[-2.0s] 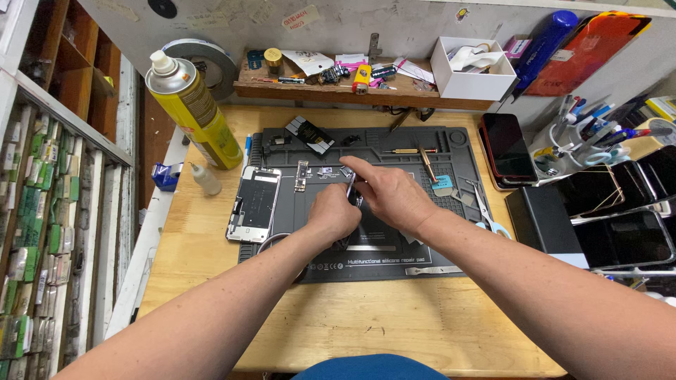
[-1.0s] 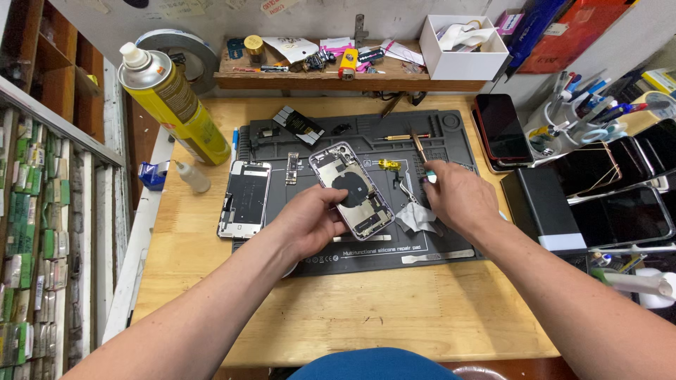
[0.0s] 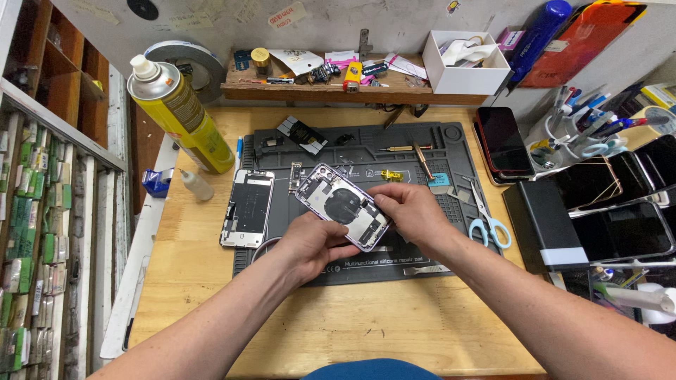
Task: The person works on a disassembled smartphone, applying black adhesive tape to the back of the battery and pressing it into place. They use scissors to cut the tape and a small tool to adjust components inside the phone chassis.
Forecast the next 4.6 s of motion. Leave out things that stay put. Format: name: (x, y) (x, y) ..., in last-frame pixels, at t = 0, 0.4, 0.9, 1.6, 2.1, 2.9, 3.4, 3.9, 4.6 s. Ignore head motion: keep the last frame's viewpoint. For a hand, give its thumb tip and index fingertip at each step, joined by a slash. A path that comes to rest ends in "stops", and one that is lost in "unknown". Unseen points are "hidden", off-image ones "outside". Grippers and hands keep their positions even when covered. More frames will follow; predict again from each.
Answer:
open smartphone chassis: (343, 206) (345, 207) (344, 203) (342, 203) (342, 200) (340, 206) (338, 212) (325, 220) (352, 222)
black tape roll: (188, 72) (188, 72) (188, 72) (188, 72) (188, 72) (188, 72) (188, 72) (188, 72) (145, 80)
left hand: (345, 227)/(352, 212) (345, 221)/(354, 213) (329, 197)/(355, 208) (329, 198)/(355, 209) (338, 209)/(355, 213) (336, 212)/(348, 211) (320, 215)/(337, 233) (266, 191)/(269, 196) (129, 92)/(95, 69)
right hand: (375, 197)/(363, 196) (376, 198)/(366, 197) (357, 222)/(359, 209) (359, 218)/(359, 215) (362, 213)/(358, 206) (351, 245)/(358, 180) (360, 246)/(355, 184) (325, 204)/(325, 199) (184, 77)/(185, 103)

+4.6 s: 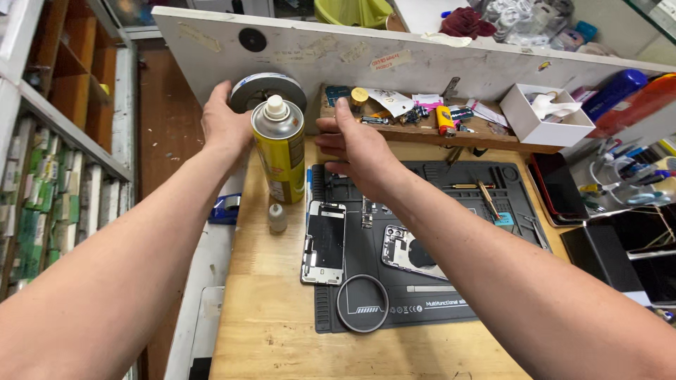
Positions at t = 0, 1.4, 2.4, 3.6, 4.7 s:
black tape roll: (266, 95) (382, 225) (503, 264) (501, 261) (472, 254)
left hand: (254, 107)/(224, 82) (349, 197)/(345, 196) (502, 223)/(506, 237) (523, 252)/(522, 228) (490, 254)/(456, 217)
right hand: (343, 104)/(319, 125) (456, 193)/(431, 186) (522, 232)/(500, 215) (524, 220)/(512, 210) (483, 239)/(472, 215)

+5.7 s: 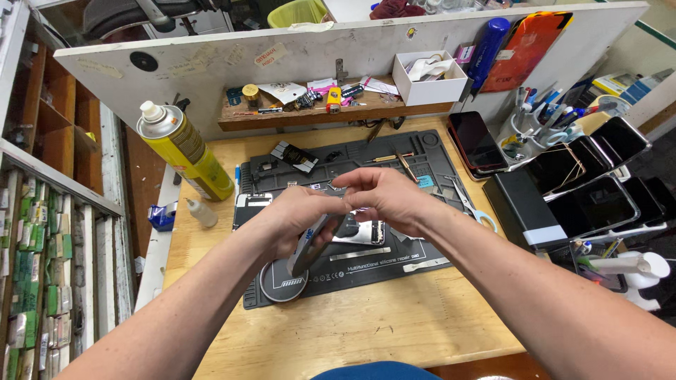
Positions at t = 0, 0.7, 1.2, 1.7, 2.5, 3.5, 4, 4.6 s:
black tape roll: (315, 234) (351, 251) (345, 247) (322, 249) (346, 269) (433, 288) (444, 287) (444, 287)
light blue handled scissors: (472, 210) (463, 207) (464, 207) (468, 209) (466, 192) (473, 205) (483, 203) (483, 199)
left hand: (347, 210)/(343, 216) (363, 212)/(365, 217) (359, 209)/(363, 214) (337, 209)/(340, 213) (364, 227)/(367, 232) (452, 252)/(449, 252) (451, 195)/(456, 191) (443, 183)/(454, 181)
right hand: (343, 203)/(335, 186) (457, 211)/(461, 197) (469, 222)/(471, 218) (452, 212)/(469, 223) (462, 201)/(472, 180) (466, 220)/(477, 205) (470, 216)/(485, 211) (478, 215)/(486, 203)

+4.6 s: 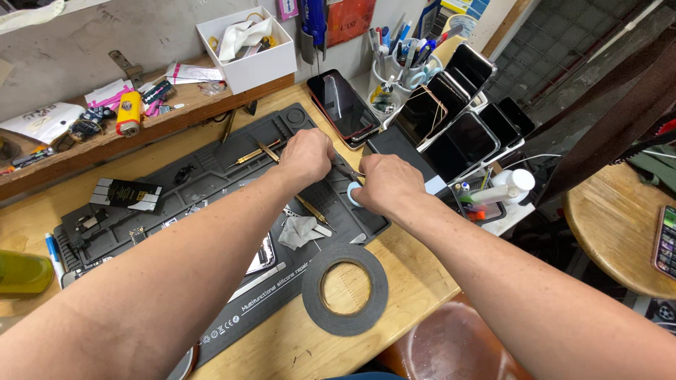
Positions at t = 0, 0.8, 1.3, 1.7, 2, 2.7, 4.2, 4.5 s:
black tape roll: (344, 289) (344, 289) (337, 294) (295, 299) (230, 306) (178, 343) (180, 328) (187, 336)
light blue handled scissors: (353, 180) (353, 186) (302, 220) (334, 216) (338, 225) (331, 243) stops
left hand: (320, 164)/(332, 158) (308, 194)/(311, 194) (307, 285)/(297, 262) (290, 287)/(284, 271) (232, 286)/(232, 273) (193, 303)/(194, 295) (143, 305)/(175, 279) (172, 298)/(200, 295)
right hand: (358, 195)/(365, 177) (351, 192)/(360, 181) (305, 216)/(308, 199) (339, 223)/(348, 195) (341, 235)/(356, 218) (198, 277)/(194, 265) (218, 258)/(211, 250) (226, 267)/(220, 259)

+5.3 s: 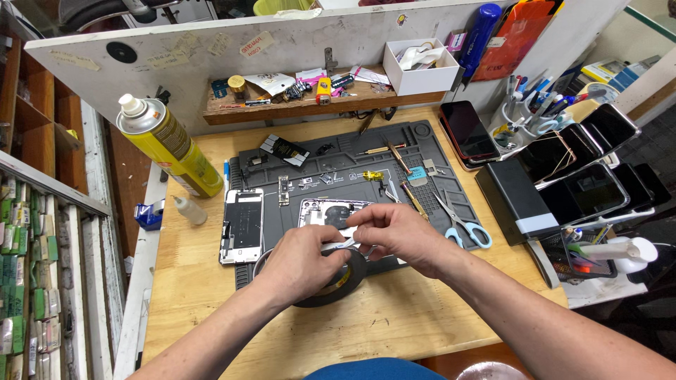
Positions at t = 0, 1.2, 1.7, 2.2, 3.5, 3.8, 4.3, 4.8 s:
black tape roll: (330, 274) (332, 277) (326, 274) (319, 268) (321, 275) (322, 275) (322, 277) (316, 278)
light blue handled scissors: (461, 225) (457, 222) (435, 214) (404, 232) (404, 239) (405, 237) (408, 236) (422, 226)
left hand: (347, 255)/(342, 244) (356, 244)/(348, 241) (350, 236)/(346, 235) (339, 239)/(340, 236) (347, 253)/(352, 246) (348, 254)/(351, 247) (349, 256)/(352, 248) (342, 252)/(343, 245)
right hand: (356, 234)/(347, 228) (462, 245)/(466, 230) (428, 223)/(420, 208) (406, 231)/(391, 244) (409, 242)/(396, 249) (410, 242)/(397, 248) (416, 245)/(397, 249) (413, 233)/(403, 245)

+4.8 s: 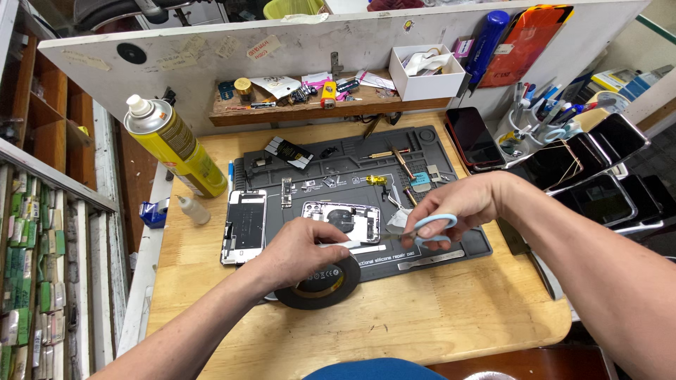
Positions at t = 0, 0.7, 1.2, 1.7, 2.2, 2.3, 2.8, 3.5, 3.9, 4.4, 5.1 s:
black tape roll: (318, 278) (321, 278) (323, 286) (323, 285) (323, 280) (323, 280) (322, 279) (325, 280) (334, 267) (365, 257) (346, 253)
light blue handled scissors: (425, 229) (377, 240) (363, 244) (356, 250) (356, 250) (355, 249) (350, 250) (349, 252) (403, 226) (452, 231) (468, 229)
left hand: (345, 253)/(346, 246) (334, 233)/(329, 237) (329, 239)/(328, 241) (334, 236)/(328, 239) (330, 233)/(325, 236) (329, 234)/(325, 235) (328, 234)/(324, 236) (327, 232)/(328, 235) (333, 224)/(339, 220) (364, 212)/(372, 209) (349, 211)/(355, 208)
right hand: (416, 237)/(406, 248) (367, 237)/(360, 243) (358, 250)/(353, 249) (350, 254)/(349, 258) (350, 253)/(348, 260) (349, 255)/(347, 258) (344, 263)/(344, 251) (344, 266)/(348, 252) (396, 230)/(410, 203) (449, 244)/(466, 233) (359, 201)/(359, 205)

